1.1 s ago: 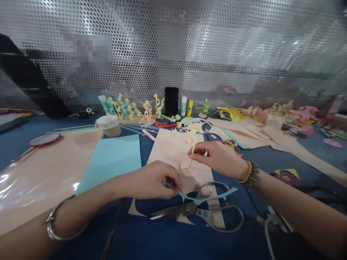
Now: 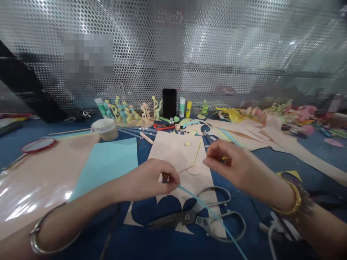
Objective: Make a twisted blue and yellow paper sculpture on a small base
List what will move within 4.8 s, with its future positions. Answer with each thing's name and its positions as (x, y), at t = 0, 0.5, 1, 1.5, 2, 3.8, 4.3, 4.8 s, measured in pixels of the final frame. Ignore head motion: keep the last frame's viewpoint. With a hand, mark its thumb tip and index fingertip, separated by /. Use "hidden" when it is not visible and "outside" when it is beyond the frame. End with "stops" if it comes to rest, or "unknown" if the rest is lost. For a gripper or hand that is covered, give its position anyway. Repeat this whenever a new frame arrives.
light blue paper strip: (213, 213) (243, 180) (209, 151) (229, 180) (227, 180) (173, 175) (165, 179) (163, 182)
yellow paper stick on round base: (195, 158) (195, 158) (196, 157) (194, 162) (193, 162) (193, 166) stops
yellow hot glue gun: hidden hidden hidden hidden hidden (245, 144) (274, 144) (265, 155)
left hand: (175, 186)/(181, 188) (190, 138)/(195, 129) (200, 148)/(200, 142) (200, 146)/(198, 144) (199, 145)/(197, 143) (179, 125)/(181, 133) (181, 131)/(183, 138) (185, 136)/(184, 139)
right hand: (203, 162)/(206, 158) (219, 147)/(219, 154) (212, 152)/(215, 157) (210, 156)/(209, 156) (210, 157)/(206, 155) (239, 145)/(248, 153) (248, 154)/(246, 171) (238, 165)/(228, 170)

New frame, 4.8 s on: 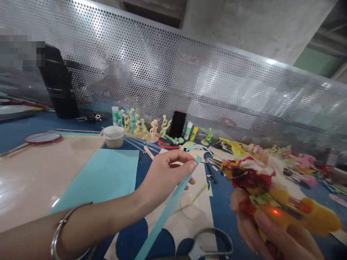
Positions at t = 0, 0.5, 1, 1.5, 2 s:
light blue paper strip: (168, 209) (230, 168) hidden hidden hidden
yellow hot glue gun: (279, 202) (286, 184) (281, 177) (325, 172) (304, 170)
left hand: (197, 163)/(196, 165) (227, 167)/(227, 172) (231, 163)/(231, 166) (204, 151)/(200, 153) (209, 139)/(209, 135)
right hand: (250, 208)/(237, 211) (265, 186)/(250, 193) (262, 179)/(249, 188) (296, 171)/(282, 172) (281, 169)/(267, 171)

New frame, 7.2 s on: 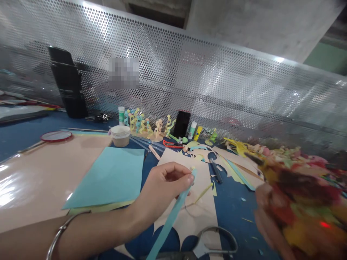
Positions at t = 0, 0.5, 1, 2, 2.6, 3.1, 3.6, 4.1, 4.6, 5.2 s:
light blue paper strip: (171, 218) (178, 213) (236, 244) (223, 193) (220, 196) (221, 197) (236, 230) stops
yellow paper stick on round base: (201, 197) (201, 197) (203, 197) (209, 196) (210, 196) (210, 195) (210, 195) (210, 193) (209, 193) (213, 194)
yellow hot glue gun: (309, 209) (237, 196) (237, 187) stops
left hand: (194, 175)/(191, 177) (195, 174)/(192, 176) (216, 201)/(216, 196) (214, 195)/(212, 196) (213, 196)/(212, 191) (213, 196)/(213, 193) (213, 195)/(212, 193) (213, 195)/(211, 190) (212, 193)/(210, 189) (215, 196)/(214, 193)
right hand: (269, 203)/(254, 191) (236, 202)/(236, 189) (245, 222)/(247, 230) (224, 196)/(225, 205) (220, 199)/(221, 210) (221, 201)/(218, 197) (220, 199)/(215, 194) (220, 198)/(214, 194) (224, 199)/(214, 191) (222, 196)/(216, 197)

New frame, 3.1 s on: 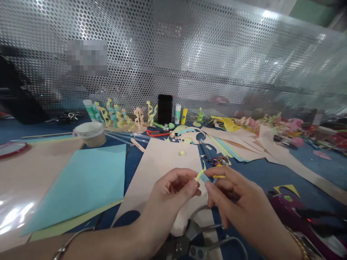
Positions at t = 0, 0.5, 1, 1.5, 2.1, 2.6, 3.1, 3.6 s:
light blue paper strip: (207, 180) (223, 212) (223, 213) (220, 213) (223, 213) (217, 215) (207, 216) (174, 226)
yellow paper stick on round base: (196, 180) (196, 179) (196, 178) (195, 177) (199, 178) (201, 179) (202, 180) (203, 183)
left hand: (198, 181)/(198, 178) (197, 181)/(198, 178) (197, 180)/(196, 175) (196, 179)/(195, 175) (200, 181)/(198, 178) (202, 184)/(201, 180) (202, 184)/(198, 184) (203, 185)/(196, 185)
right hand: (207, 184)/(204, 180) (205, 183)/(201, 178) (204, 183)/(200, 178) (208, 183)/(200, 175) (207, 179)/(201, 182) (204, 179)/(202, 183) (203, 179)/(200, 180) (202, 180)/(199, 186)

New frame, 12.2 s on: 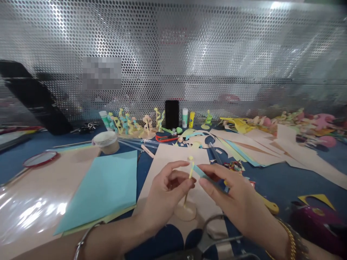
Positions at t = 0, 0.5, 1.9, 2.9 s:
light blue paper strip: (202, 174) (217, 199) (209, 205) (205, 210)
yellow paper stick on round base: (188, 189) (186, 187) (190, 184) (198, 182)
left hand: (193, 180)/(189, 165) (191, 175)/(191, 170) (190, 172)/(189, 167) (195, 188)/(193, 187)
right hand: (202, 178)/(196, 169) (204, 176)/(196, 184) (198, 183)/(194, 186) (198, 186)/(201, 190)

